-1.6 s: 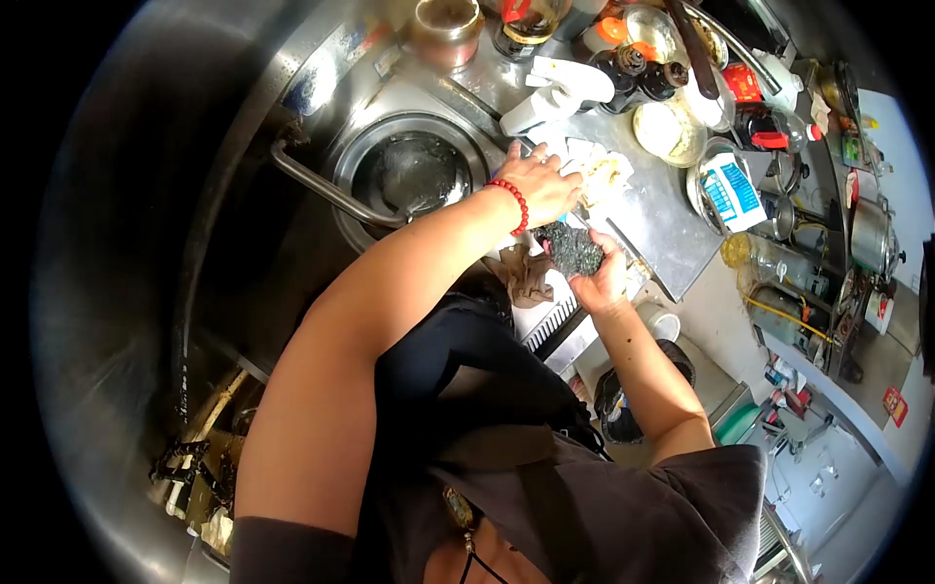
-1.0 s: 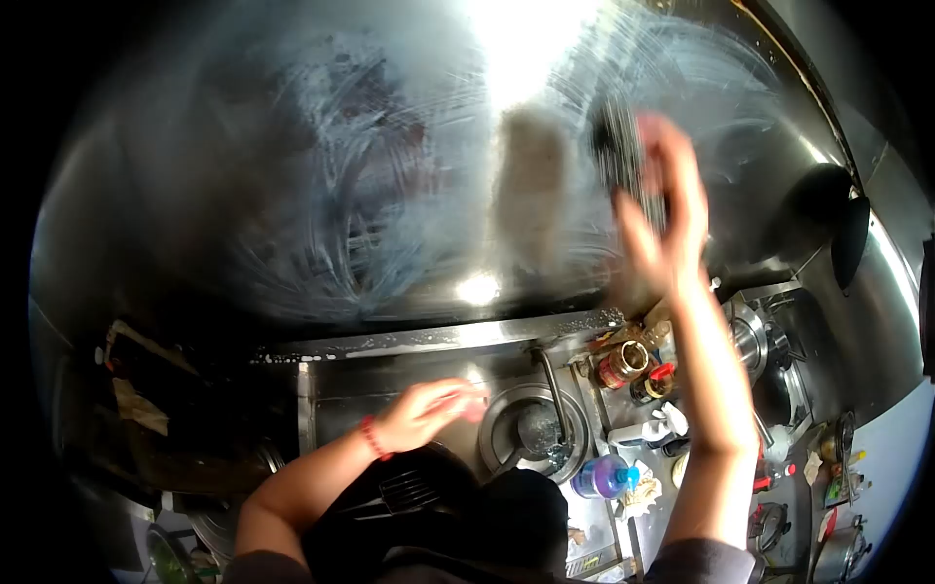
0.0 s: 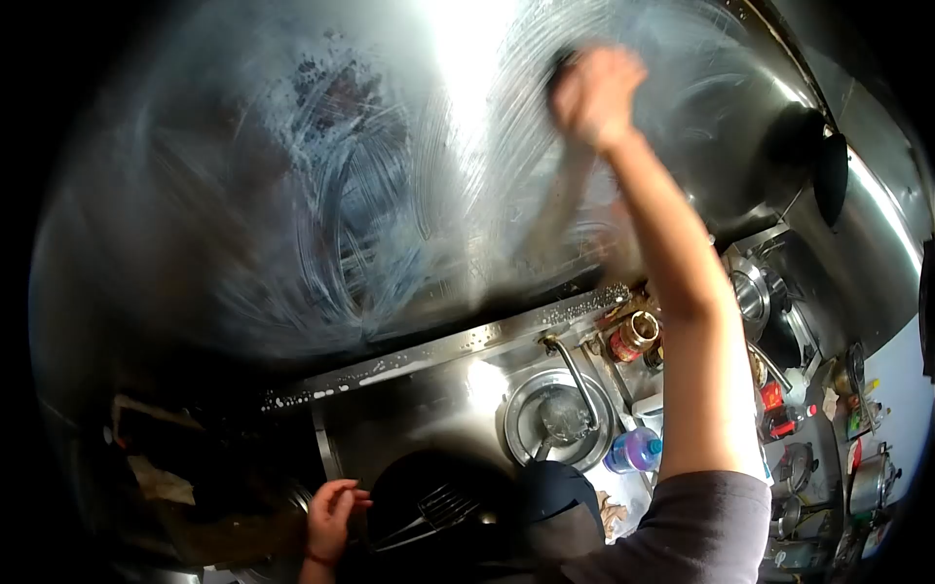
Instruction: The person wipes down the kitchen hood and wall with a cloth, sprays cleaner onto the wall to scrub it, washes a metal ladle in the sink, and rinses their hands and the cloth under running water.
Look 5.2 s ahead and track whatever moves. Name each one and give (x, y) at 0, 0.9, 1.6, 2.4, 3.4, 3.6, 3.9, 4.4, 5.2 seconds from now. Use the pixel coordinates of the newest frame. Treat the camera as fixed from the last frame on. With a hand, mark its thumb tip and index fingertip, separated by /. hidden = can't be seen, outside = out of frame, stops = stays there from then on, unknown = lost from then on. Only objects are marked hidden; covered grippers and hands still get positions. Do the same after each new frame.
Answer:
steel wool scrubber: (562, 70) (460, 292) outside (530, 228) (748, 437) (746, 383) (686, 310) (641, 54) (372, 180)
white spray bottle: (680, 393) (680, 393) (680, 393) (680, 393) (696, 361) (632, 303) (463, 229) (440, 265) (348, 481)
left hand: (350, 489)/(358, 482) (375, 479)/(379, 466) (325, 454)/(327, 439) (477, 439)/(488, 415) (707, 349)/(695, 324) (648, 255)/(639, 232) (481, 139)/(474, 122) (447, 210)/(429, 177) (355, 467)/(347, 451)
right hand: (572, 92)/(576, 86) (485, 277)/(493, 278) outside (534, 245)/(541, 214) (762, 423)/(762, 416) (759, 370)/(757, 354) (698, 299)/(693, 266) (623, 55)/(644, 43) (352, 224)/(317, 190)

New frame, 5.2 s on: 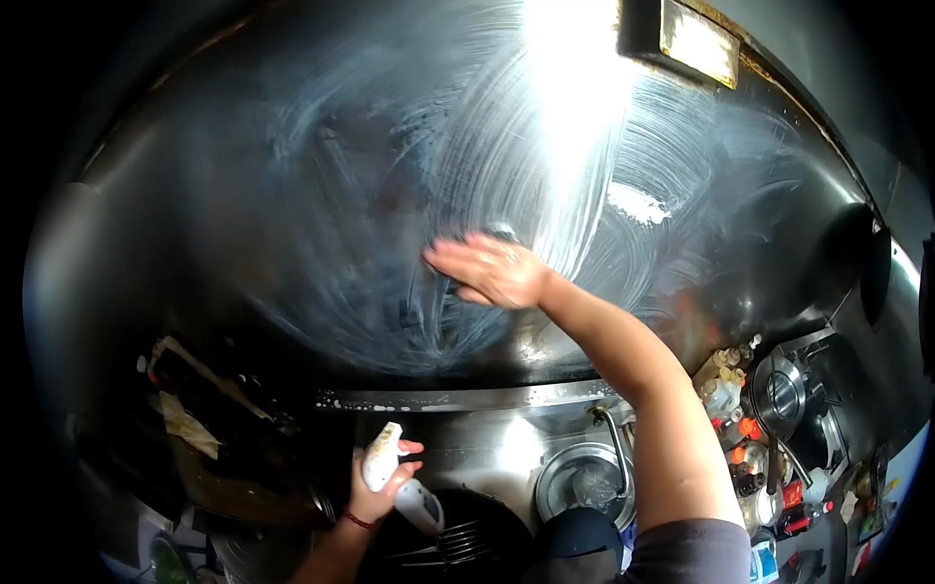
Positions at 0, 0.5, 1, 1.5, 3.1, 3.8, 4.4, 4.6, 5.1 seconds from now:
steel wool scrubber: (497, 237) (525, 33) (537, 243) (587, 255) (327, 327) (179, 141) (220, 244) (340, 4) (182, 237)
white spray bottle: (399, 479) (412, 493) (457, 485) (490, 453) (316, 480) (324, 475) (192, 368) (145, 293) (301, 447)
left hand: (409, 468)/(408, 453) (424, 484)/(422, 466) (455, 481)/(456, 465) (475, 446)/(477, 423) (340, 472)/(335, 459) (346, 479)/(341, 462) (223, 343)/(217, 332) (168, 243)/(166, 243) (327, 438)/(318, 426)
right hand: (472, 267)/(452, 231) (441, 63)/(460, 3) (536, 278)/(531, 248) (558, 296)/(571, 266) (331, 302)/(307, 306) (201, 148)/(194, 124) (231, 235)/(217, 226) (338, 38)/outside (195, 259)/(185, 251)

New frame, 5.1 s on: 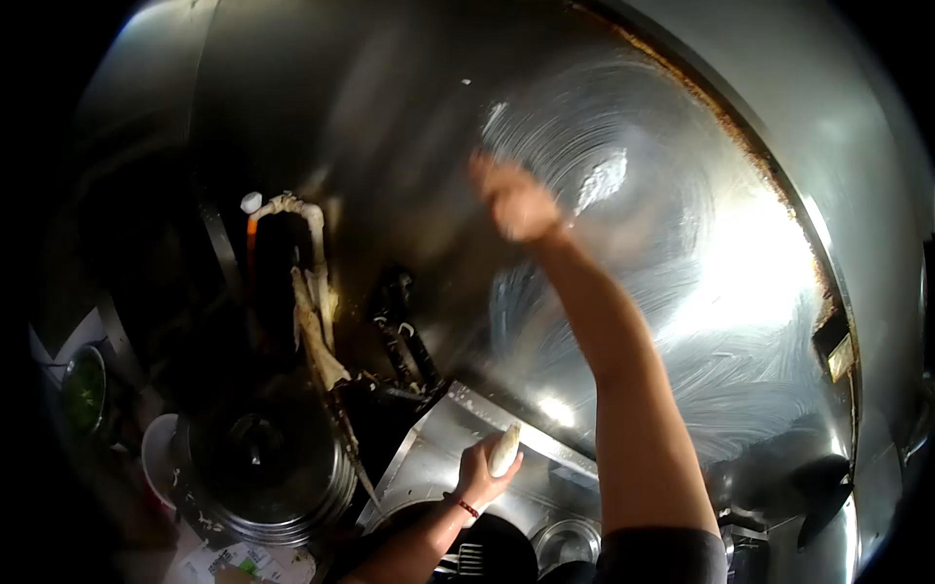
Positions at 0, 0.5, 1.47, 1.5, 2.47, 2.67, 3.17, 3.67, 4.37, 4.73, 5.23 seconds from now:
steel wool scrubber: (491, 165) (541, 87) (636, 357) (674, 344) (825, 415) (748, 449) hidden hidden (676, 427) (498, 339) (720, 304)
white spray bottle: (503, 453) (507, 470) (475, 471) (472, 471) (508, 495) (517, 502) (496, 505) (447, 528) (437, 506) (432, 486) (461, 484)
left hand: (523, 453)/(512, 436) (510, 471)/(502, 452) (515, 471)/(511, 456) (515, 472)/(511, 457) (601, 485)/(596, 469) (608, 490)/(604, 475) (586, 486)/(582, 465) (542, 504)/(537, 483) (521, 493)/(521, 472) (508, 480)/(509, 461) (523, 479)/(526, 463)
right hand: (489, 199)/(480, 179) (498, 117)/(505, 81) (628, 371)/(631, 353) (657, 372)/(667, 346) (818, 413)/(822, 406) (725, 432)/(734, 420) (686, 447)/(694, 454) (626, 452)/(622, 461) (698, 416)/(700, 430) (482, 361)/(468, 341) (705, 323)/(732, 305)

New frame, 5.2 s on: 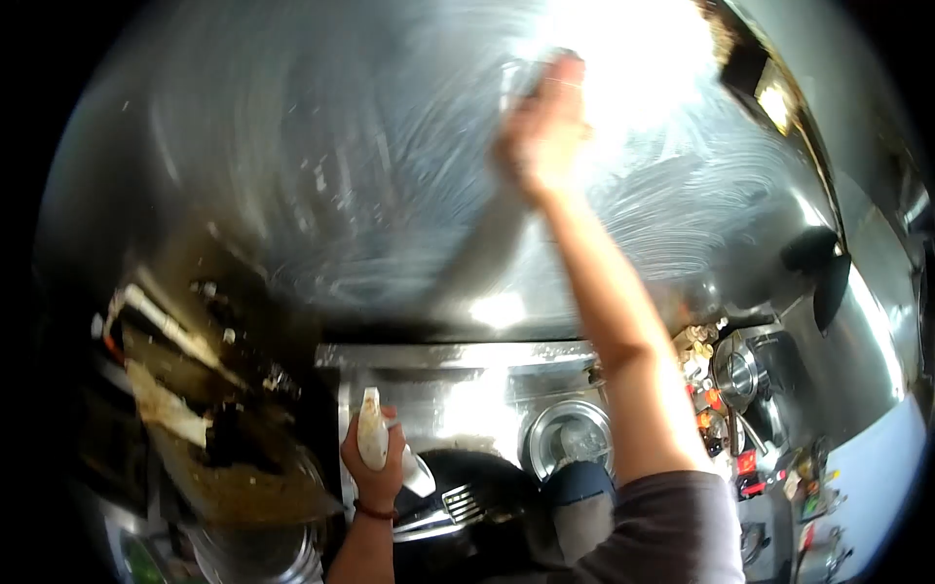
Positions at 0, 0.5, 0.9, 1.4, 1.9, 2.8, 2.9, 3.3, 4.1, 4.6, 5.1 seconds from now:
steel wool scrubber: (526, 80) (685, 361) (712, 476) (656, 516) (689, 503) (621, 506) (608, 511) hidden hidden hidden (653, 517)
white spray bottle: (387, 445) (483, 465) (549, 473) (677, 425) (664, 443) stops
brown cloth: hidden (623, 531) (623, 531) (623, 531) (623, 531) (616, 528) (610, 531) (604, 514) (613, 529) (604, 539) (599, 528)
metal ladle: (581, 439) (581, 439) (581, 439) (581, 439) (583, 446) (584, 456) (587, 457) (602, 468) (612, 487) (617, 501) (611, 489)

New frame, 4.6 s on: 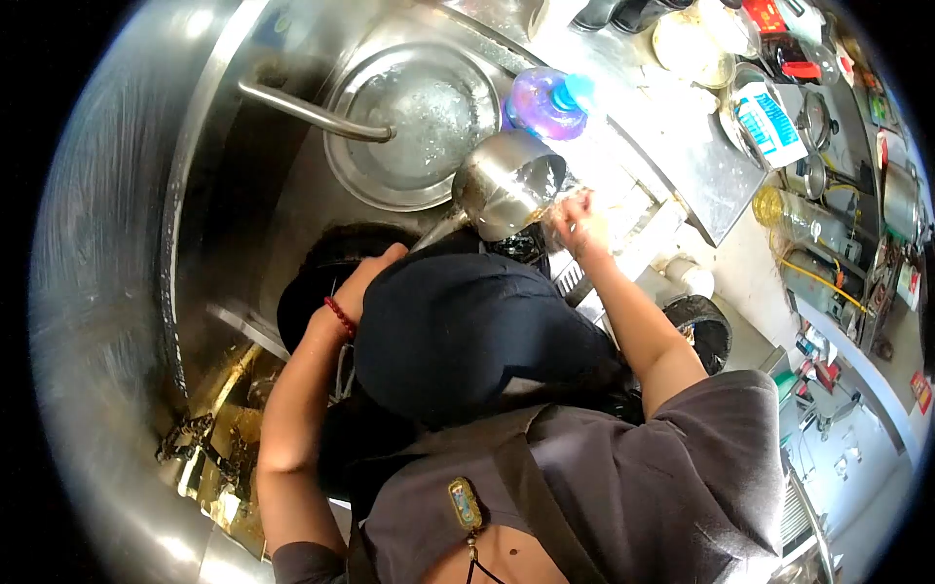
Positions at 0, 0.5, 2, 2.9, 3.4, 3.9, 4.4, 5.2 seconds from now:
brown cloth: (560, 219) (543, 203) (528, 170) (539, 192) (537, 175) (528, 189) (530, 201) (511, 163)
metal ladle: (507, 185) (476, 176) (460, 154) (437, 134) (469, 167) (465, 161) (481, 167) (398, 135)
left hand: (413, 280)/(403, 269) (399, 300)/(399, 275) (392, 278)/(387, 270) (379, 260)/(375, 242) (393, 287)/(395, 271) (391, 281)/(395, 272) (392, 294)/(389, 275) (362, 284)/(342, 263)
right hand: (566, 214)/(569, 201) (550, 203)/(551, 192) (533, 179)/(548, 177) (542, 179)/(536, 158) (537, 165)/(538, 156) (522, 165)/(519, 155) (535, 198)/(531, 190) (518, 175)/(507, 163)

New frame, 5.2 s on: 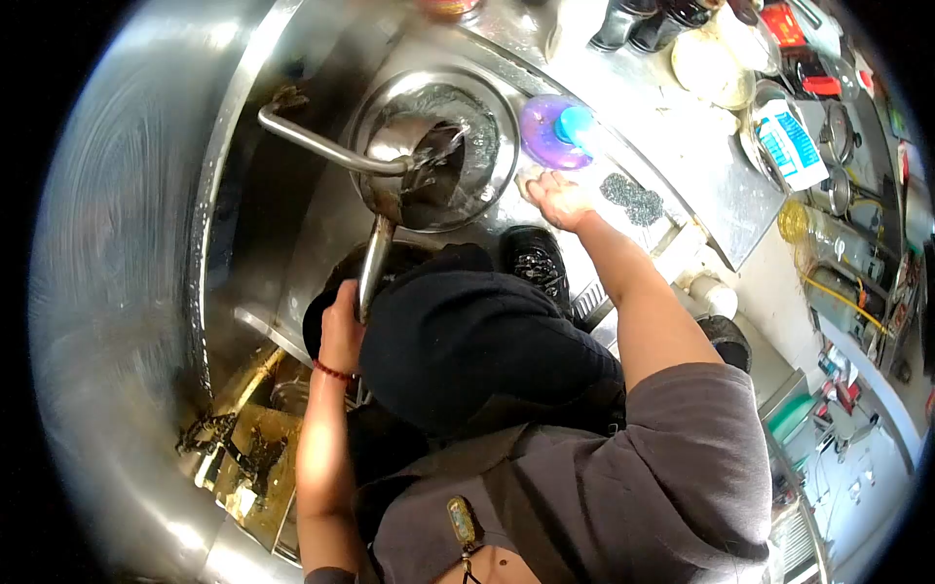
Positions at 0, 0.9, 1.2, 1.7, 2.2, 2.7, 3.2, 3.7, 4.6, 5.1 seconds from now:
brown cloth: (532, 185) (576, 203) (573, 206) (568, 211) (564, 216) (573, 206) (602, 209) (547, 212) (532, 212) (552, 201)
metal ladle: (416, 164) (479, 195) (500, 187) (516, 215) (484, 208) (403, 170) (379, 201) (463, 195) (389, 182) (464, 178)
left hand: (382, 306)/(364, 285) (406, 317)/(409, 296) (414, 306)/(419, 290) (408, 312)/(410, 288) (402, 313)/(400, 291) (381, 290)/(365, 270) (400, 288)/(392, 277) (395, 317)/(391, 294) (390, 278)/(377, 262) (389, 296)/(384, 271)
right hand: (539, 198)/(527, 185) (597, 203)/(593, 196) (530, 200)/(531, 187) (534, 211)/(535, 195) (566, 227)/(559, 202) (557, 188)/(566, 182) (641, 194)/(634, 201) (546, 192)/(550, 188) (532, 193)/(528, 186) (549, 190)/(550, 185)

